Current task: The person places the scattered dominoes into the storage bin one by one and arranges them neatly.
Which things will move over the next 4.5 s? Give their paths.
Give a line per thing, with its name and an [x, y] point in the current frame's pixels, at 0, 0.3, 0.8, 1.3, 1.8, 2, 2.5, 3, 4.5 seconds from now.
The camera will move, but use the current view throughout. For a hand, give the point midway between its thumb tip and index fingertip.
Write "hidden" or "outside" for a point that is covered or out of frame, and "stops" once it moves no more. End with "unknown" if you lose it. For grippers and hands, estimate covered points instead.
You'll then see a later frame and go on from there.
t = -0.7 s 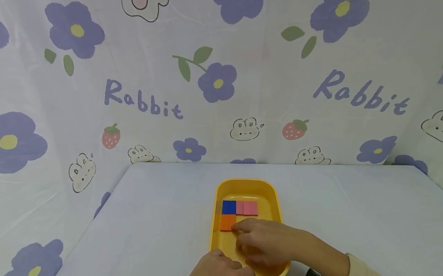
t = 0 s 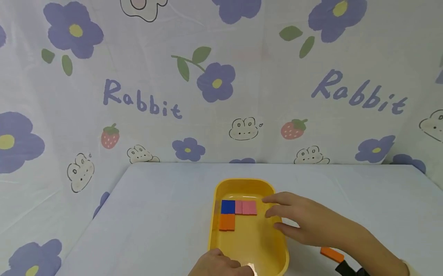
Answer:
orange domino: [332, 254] [332, 254] [329, 252] [325, 246] [320, 254] [318, 249] [307, 237] [295, 230] [252, 231]
right hand: [270, 218] [296, 225] [315, 241] [309, 241] [310, 251] [307, 247] [298, 232] [289, 226] [251, 226]

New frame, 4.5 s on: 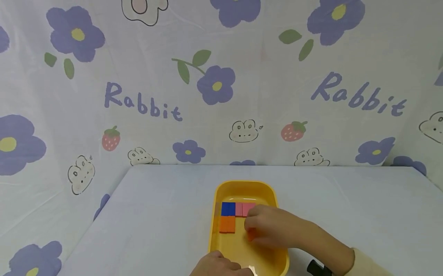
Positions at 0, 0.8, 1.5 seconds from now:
orange domino: [253, 233] [244, 234] [242, 232]
right hand: [251, 229] [244, 231] [250, 244]

